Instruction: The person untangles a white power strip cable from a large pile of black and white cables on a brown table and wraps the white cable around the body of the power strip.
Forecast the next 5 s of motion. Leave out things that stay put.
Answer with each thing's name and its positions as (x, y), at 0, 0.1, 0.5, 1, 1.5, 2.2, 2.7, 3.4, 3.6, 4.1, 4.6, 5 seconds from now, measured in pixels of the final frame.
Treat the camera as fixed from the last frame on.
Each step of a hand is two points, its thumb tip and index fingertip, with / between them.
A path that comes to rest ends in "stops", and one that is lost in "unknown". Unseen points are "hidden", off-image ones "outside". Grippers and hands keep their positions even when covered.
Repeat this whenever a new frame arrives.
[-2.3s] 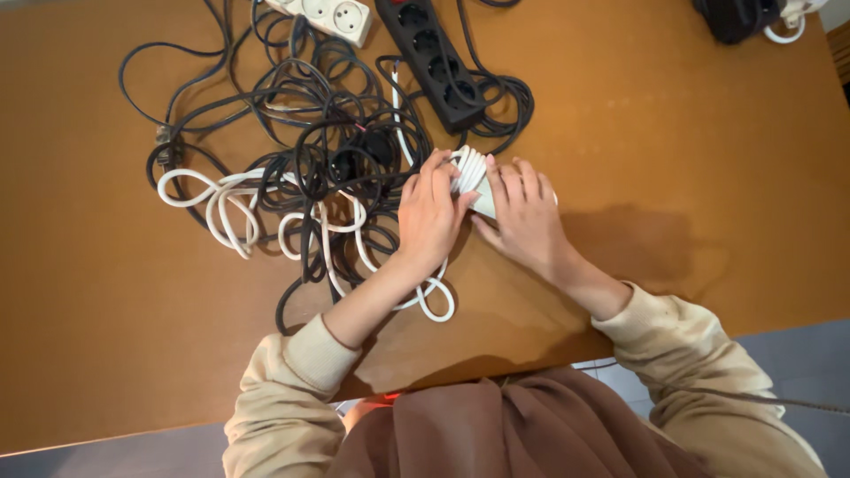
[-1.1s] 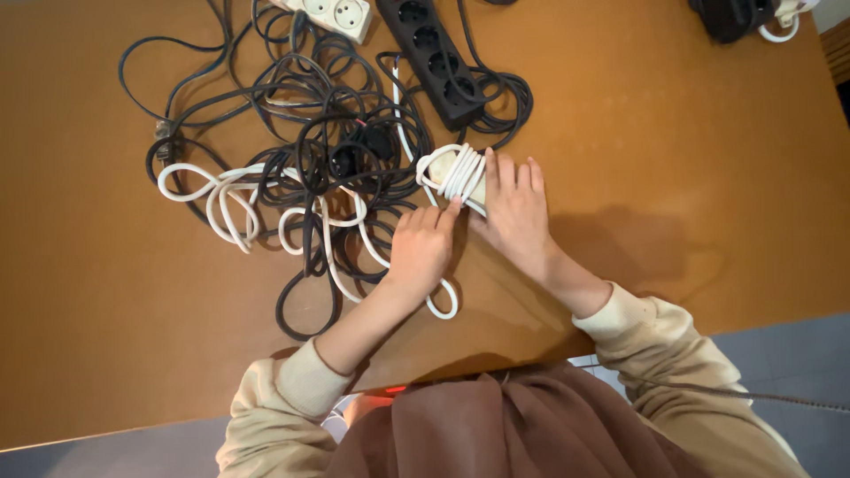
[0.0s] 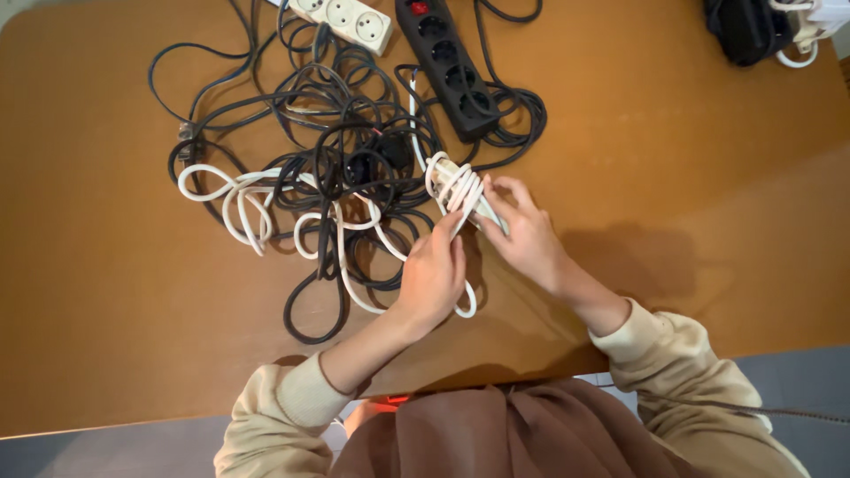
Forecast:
white power strip with white cable: (469, 197) (470, 198) (484, 203) stops
left hand: (458, 239)/(457, 212) (455, 238)/(457, 213) (457, 258)/(474, 216) (445, 232)/(462, 199) (449, 231)/(465, 203) (454, 237)/(469, 206) stops
right hand: (480, 220)/(486, 179) (482, 218)/(487, 181) (492, 212)/(494, 172) (496, 207)/(501, 174) (492, 204)/(493, 173) (492, 205)/(494, 175) (494, 205)/(495, 176) (494, 203)/(494, 177) (495, 203)/(495, 177) (498, 207)/(494, 179) stops

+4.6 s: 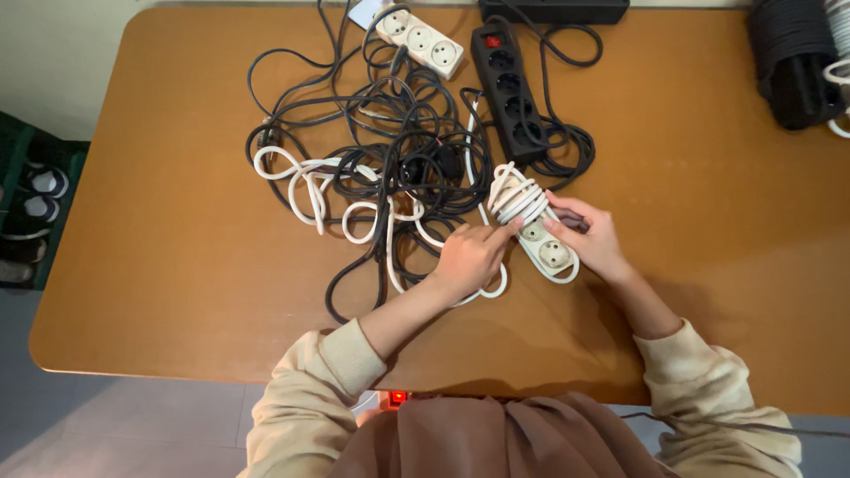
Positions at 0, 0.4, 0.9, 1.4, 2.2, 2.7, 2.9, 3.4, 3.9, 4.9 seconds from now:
white power strip with white cable: (533, 222) (530, 216) (526, 207) (512, 223) (508, 209) (519, 198) (521, 199) (523, 193) (522, 201) (529, 197)
left hand: (505, 242)/(520, 221) (506, 241)/(522, 217) (504, 236)/(514, 208) (502, 238)/(509, 213) (501, 235)/(502, 225) (502, 230)/(500, 216) (509, 248)/(501, 222) (521, 273)/(511, 236) (505, 250)/(504, 222) (501, 230)/(504, 207)
right hand: (548, 223)/(546, 198) (545, 227)/(551, 196) (520, 245)/(554, 185) (523, 247)/(536, 199) (518, 251)/(528, 198) (526, 227)/(539, 193) (527, 226)/(540, 191) (534, 219)/(539, 180) (535, 221)/(562, 175) (547, 210)/(553, 182)

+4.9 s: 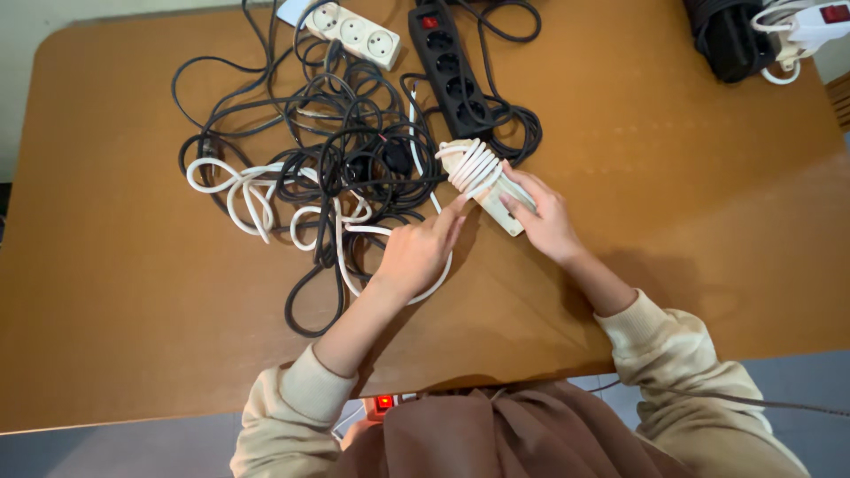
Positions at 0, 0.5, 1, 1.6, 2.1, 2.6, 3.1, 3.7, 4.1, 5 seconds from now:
white power strip with white cable: (483, 185) (479, 180) (475, 181) (472, 177) (478, 185) (477, 182) (473, 183) (475, 175) (469, 177) (467, 197)
right hand: (503, 196)/(506, 166) (500, 191)/(501, 163) (497, 189)/(501, 167) (483, 209)/(498, 158) (484, 219)/(503, 177) (486, 217)/(496, 169) (477, 230)/(492, 167) (494, 217)/(494, 158) (482, 216)/(490, 156) (485, 229)/(489, 197)

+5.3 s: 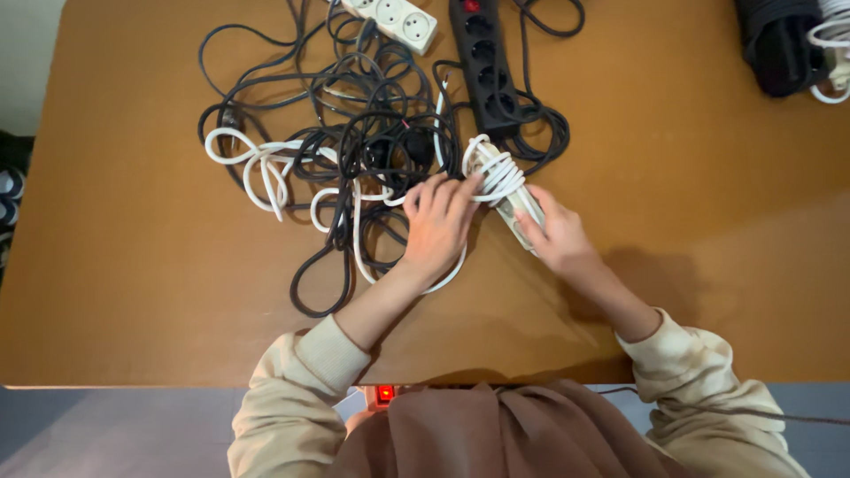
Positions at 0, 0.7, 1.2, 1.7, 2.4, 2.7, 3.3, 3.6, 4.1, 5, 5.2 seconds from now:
white power strip with white cable: (506, 190) (506, 186) (505, 175) (506, 171) (504, 168) (498, 164) (499, 164) (500, 163) (506, 167) stops
tangled black cable: (343, 224) (343, 224) (343, 224) (343, 224) (339, 238) (337, 247) (344, 252) (332, 238) (305, 203) (333, 231) (334, 230)
left hand: (473, 205)/(481, 177) (465, 218)/(488, 193) (471, 220)/(487, 190) (479, 231)/(490, 189) (420, 228)/(425, 209) (322, 240)/(313, 225) (331, 252)/(318, 234) (306, 228)/(300, 226) (176, 183)/(172, 181) (364, 240)/(346, 217) (367, 227)/(334, 219)
right hand: (518, 212)/(524, 185) (526, 205)/(533, 179) (532, 198)/(532, 171) (512, 205)/(540, 161) (510, 212)/(482, 189) (505, 210)/(481, 185) (505, 210)/(486, 185) (508, 208)/(488, 185) (514, 210)/(499, 184) stops

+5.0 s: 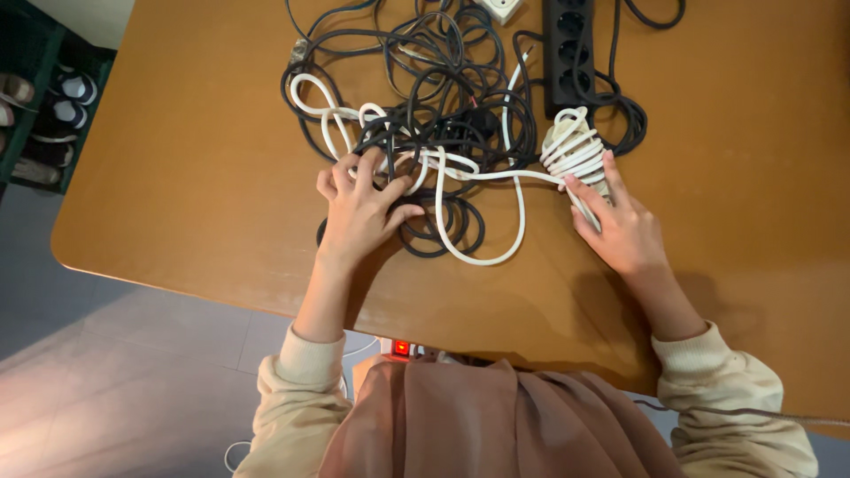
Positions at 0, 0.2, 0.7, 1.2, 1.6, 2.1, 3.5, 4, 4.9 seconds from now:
white power strip with white cable: (578, 158) (578, 159) (578, 156) (578, 155) (578, 156) (583, 162) (560, 168) (559, 167) (576, 178)
tangled black cable: (396, 193) (395, 192) (387, 202) (362, 194) (316, 155) (369, 174) (384, 196) stops
left hand: (422, 208)/(407, 181) (425, 195)/(394, 181) (384, 208)/(381, 191) (332, 201)/(354, 173) (307, 130)/(322, 116) (356, 156)/(373, 139) (545, 190)/(530, 191) (549, 203)/(533, 206) (557, 211)/(549, 205)
right hand: (576, 207)/(569, 178) (576, 209)/(570, 179) (577, 206)/(570, 178) (581, 206)/(573, 176) (581, 208)/(571, 176) (581, 214)/(573, 180) (553, 213)/(593, 169) (558, 205)/(591, 173) (575, 202)/(588, 173)

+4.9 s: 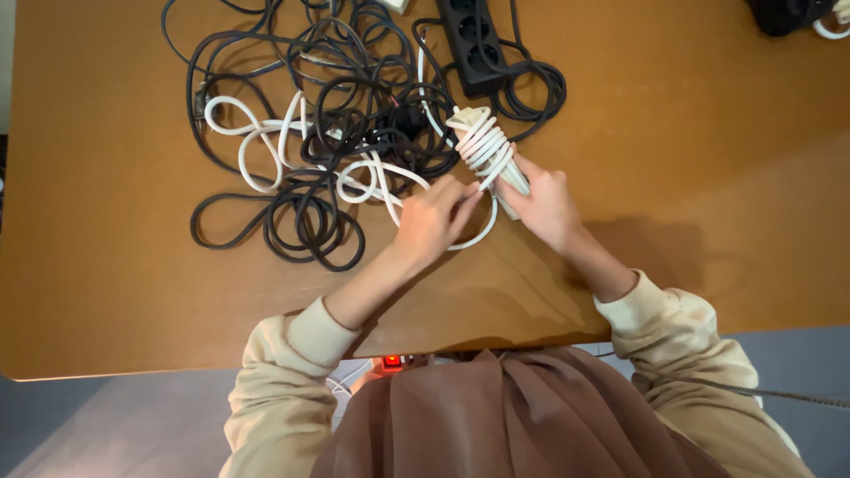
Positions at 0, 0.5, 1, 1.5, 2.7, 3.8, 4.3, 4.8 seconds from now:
white power strip with white cable: (490, 158) (490, 161) (487, 160) (500, 159) (500, 142) (494, 157) (489, 150) (486, 147)
left hand: (477, 194)/(469, 190) (474, 180)/(460, 182) (482, 187)/(463, 190) (468, 194)/(488, 161) (478, 183)/(489, 154) (492, 186)/(494, 164) (487, 189)/(489, 163) (392, 194)/(391, 159)
right hand: (498, 180)/(504, 149) (500, 182)/(503, 159) (496, 180)/(503, 156) (512, 164)/(513, 150) (498, 176)/(533, 122) (509, 205)/(517, 153) (507, 195)/(499, 153) (506, 183)/(478, 148)

